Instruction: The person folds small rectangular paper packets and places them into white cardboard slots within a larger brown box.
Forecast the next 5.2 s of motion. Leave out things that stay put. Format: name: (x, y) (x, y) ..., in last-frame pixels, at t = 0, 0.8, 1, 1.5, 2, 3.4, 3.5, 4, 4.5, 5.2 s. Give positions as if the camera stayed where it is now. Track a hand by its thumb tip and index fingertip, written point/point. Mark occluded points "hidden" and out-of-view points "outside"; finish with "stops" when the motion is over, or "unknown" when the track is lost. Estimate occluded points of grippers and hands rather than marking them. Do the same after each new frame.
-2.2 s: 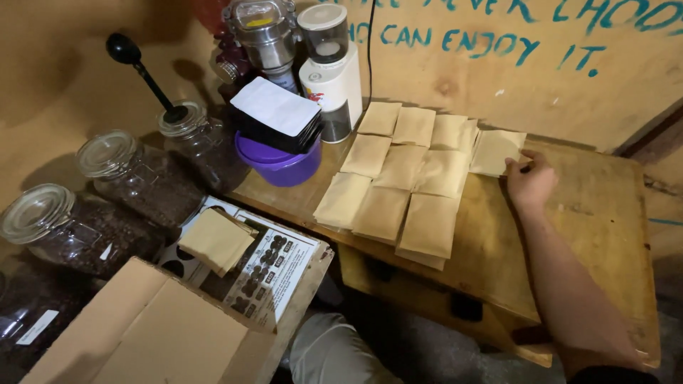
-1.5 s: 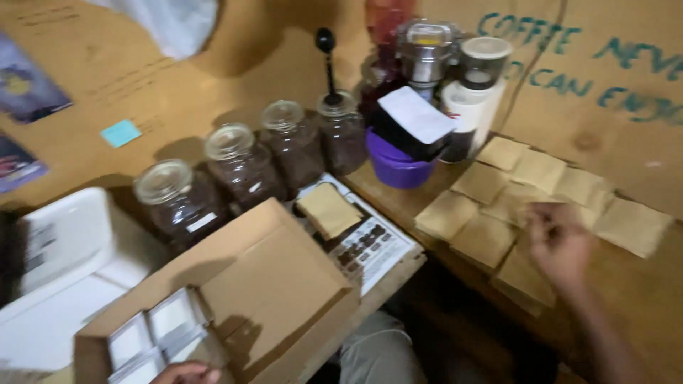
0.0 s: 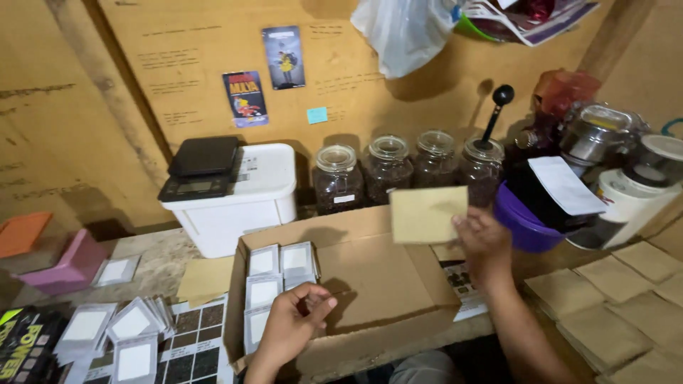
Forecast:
tan paper envelope: (429, 215) (324, 270) (310, 277) (318, 284) (317, 284) (305, 276) (305, 274) (296, 280) stops
left hand: (334, 299)/(333, 299) (314, 281)/(314, 289) (315, 290)/(316, 293) (325, 299)/(325, 298) (326, 300)/(326, 299) (314, 298)/(315, 299) (302, 290)/(299, 280) (291, 272)/(272, 244) (288, 276)/(268, 245) (277, 278)/(269, 252)
right hand: (455, 218)/(453, 213) (327, 301)/(326, 278) (320, 312)/(320, 287) (329, 312)/(327, 292) (330, 315)/(328, 294) (333, 295)/(323, 290) (330, 296)/(323, 293) (317, 322)/(310, 313) (317, 325)/(312, 307) (309, 327)/(311, 312)

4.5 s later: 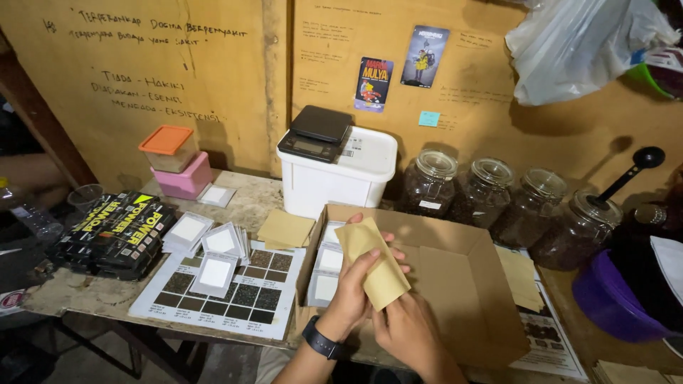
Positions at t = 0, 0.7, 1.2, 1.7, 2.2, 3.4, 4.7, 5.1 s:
tan paper envelope: (372, 261) (374, 263) (361, 251) (334, 246) stops
left hand: (378, 251)/(365, 218) (370, 248)/(365, 224) (355, 239)/(343, 217) (308, 232)/(306, 234) (308, 228)/(306, 230) (307, 225)/(333, 221) (310, 230)/(307, 220) (314, 229)/(316, 223)
right hand: (378, 306)/(377, 289) (372, 304)/(377, 292) (375, 287)/(378, 276) (379, 258)/(376, 255) (370, 260)/(371, 260) (382, 244)/(380, 232) (372, 246)/(366, 240) (366, 249)/(362, 243)

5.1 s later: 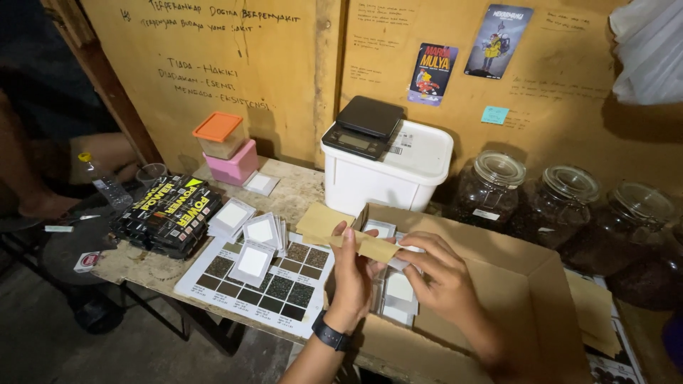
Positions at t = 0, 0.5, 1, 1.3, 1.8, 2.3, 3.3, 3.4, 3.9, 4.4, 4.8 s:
tan paper envelope: (366, 246) (371, 251) (404, 234) (423, 238) (422, 250) (421, 254) (409, 271) (409, 271) (414, 236) (426, 233) (611, 307)
left hand: (347, 232)/(351, 224) (353, 228)/(375, 226) (376, 236)/(400, 236) (411, 264)/(404, 241) (426, 288)/(421, 269) (422, 278)/(415, 259) (402, 250)/(403, 243) (399, 249)/(399, 243) (407, 260)/(404, 257) (398, 246)/(395, 236) (516, 292)/(505, 294)
right hand: (401, 261)/(398, 254) (381, 282)/(386, 271) (417, 246)/(419, 233) (439, 231)/(469, 207) (433, 230)/(457, 202) (413, 245)/(415, 224) (410, 249)/(414, 272) (407, 257)/(410, 273) (417, 242)/(416, 249) (437, 249)/(440, 251) outside

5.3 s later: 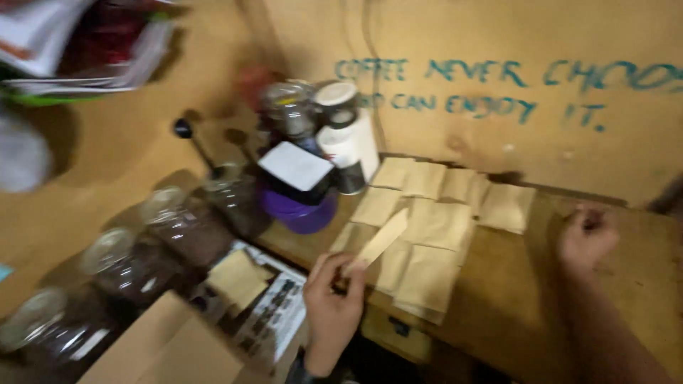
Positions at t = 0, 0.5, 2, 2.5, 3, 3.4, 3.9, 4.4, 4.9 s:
tan paper envelope: (382, 239) (528, 178) (486, 202) hidden hidden hidden hidden hidden hidden
tan paper envelope: (239, 279) (239, 279) (239, 279) (239, 279) (239, 279) (239, 279) (240, 261) (151, 313) outside
left hand: (361, 264)/(357, 263) (508, 212)/(511, 208) (358, 228)/(354, 225) (99, 362)/(111, 333) outside outside outside outside outside
right hand: (589, 210)/(582, 205) (567, 207)/(564, 209) unknown

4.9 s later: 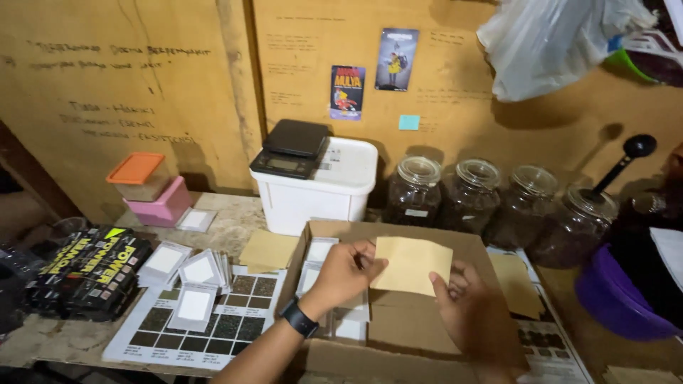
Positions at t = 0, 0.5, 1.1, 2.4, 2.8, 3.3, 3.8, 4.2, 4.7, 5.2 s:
tan paper envelope: (412, 266) (400, 280) (390, 265) (376, 267) (376, 269) stops
left hand: (385, 260)/(368, 270) (375, 276)/(368, 282) (363, 264)/(349, 273) (360, 252)/(338, 269) stops
right hand: (431, 281)/(443, 269) (422, 289)/(428, 283) (415, 298)/(419, 287) (405, 319)/(413, 329) (408, 318)/(413, 331) (407, 320)/(417, 332) (406, 322)/(415, 332) (406, 322)/(414, 333) (408, 321)/(417, 328) (409, 322)/(418, 329)

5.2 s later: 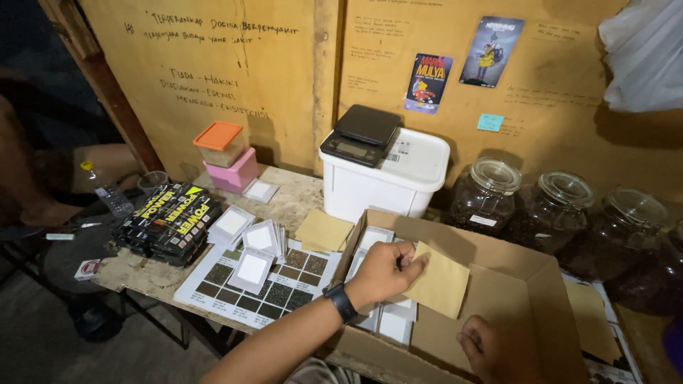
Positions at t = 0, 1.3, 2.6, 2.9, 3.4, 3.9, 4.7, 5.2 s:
tan paper envelope: (438, 279) (426, 278) (424, 270) (427, 277) (430, 280) (429, 284) stops
left hand: (425, 259)/(399, 273) (419, 265)/(400, 275) (426, 264)/(410, 279) (437, 282)/(423, 291) (437, 286)/(428, 295) (437, 289)/(427, 301) (429, 296)/(418, 305) (428, 296)/(417, 304)
right hand: (460, 336)/(470, 346) (463, 335)/(468, 347) (420, 298)/(424, 279) (425, 299)/(427, 280) (427, 298)/(428, 283) (429, 299)/(428, 287) (434, 306)/(429, 303) (432, 307)/(426, 304)

